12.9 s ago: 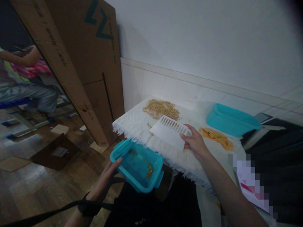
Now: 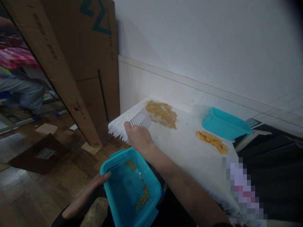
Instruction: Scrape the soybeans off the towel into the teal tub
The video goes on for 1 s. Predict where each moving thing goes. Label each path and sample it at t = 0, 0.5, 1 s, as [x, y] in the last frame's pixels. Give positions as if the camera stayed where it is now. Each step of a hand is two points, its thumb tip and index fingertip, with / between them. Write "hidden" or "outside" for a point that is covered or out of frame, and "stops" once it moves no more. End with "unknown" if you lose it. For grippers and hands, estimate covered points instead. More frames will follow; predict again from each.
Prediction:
white slotted plastic scraper: [141, 120] [133, 116] [132, 113]
right hand: [132, 131]/[128, 129] [124, 126]/[120, 124] [126, 123]/[122, 121]

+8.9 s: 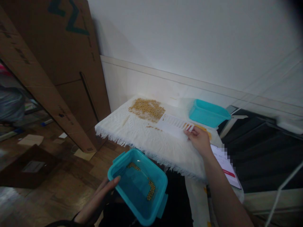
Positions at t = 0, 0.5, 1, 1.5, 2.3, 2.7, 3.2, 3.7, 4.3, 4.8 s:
teal tub with clip handles: [139, 185] [138, 179] [136, 173] [135, 172] [135, 173] stops
white slotted plastic scraper: [174, 127] [174, 128] [172, 133] [173, 139] [160, 150] [175, 128] [168, 127] [168, 131] [167, 131] [164, 132]
small cluster of soybeans: [154, 127] [154, 127] [154, 127] [154, 127] [154, 127] [154, 127] [148, 127] [148, 132] [145, 136] [144, 136]
left hand: [119, 174]/[122, 167] [120, 170]/[123, 163] [120, 165]/[122, 161] [118, 165]/[121, 159] [117, 165]/[120, 160] [117, 166]/[117, 159] [116, 166]/[116, 161] stops
right hand: [183, 130]/[184, 129] [182, 133]/[184, 132] [181, 137]/[183, 137] [181, 143]/[187, 136] [170, 151]/[173, 140] [181, 131]/[188, 122] [176, 130]/[180, 122] [176, 135]/[180, 125] [173, 134]/[178, 125] [170, 134]/[175, 125]

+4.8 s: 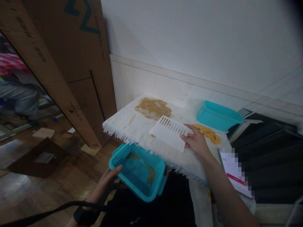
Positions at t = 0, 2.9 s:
white slotted plastic scraper: [170, 132] [167, 118]
right hand: [177, 135]/[182, 126] [173, 121]/[178, 120]

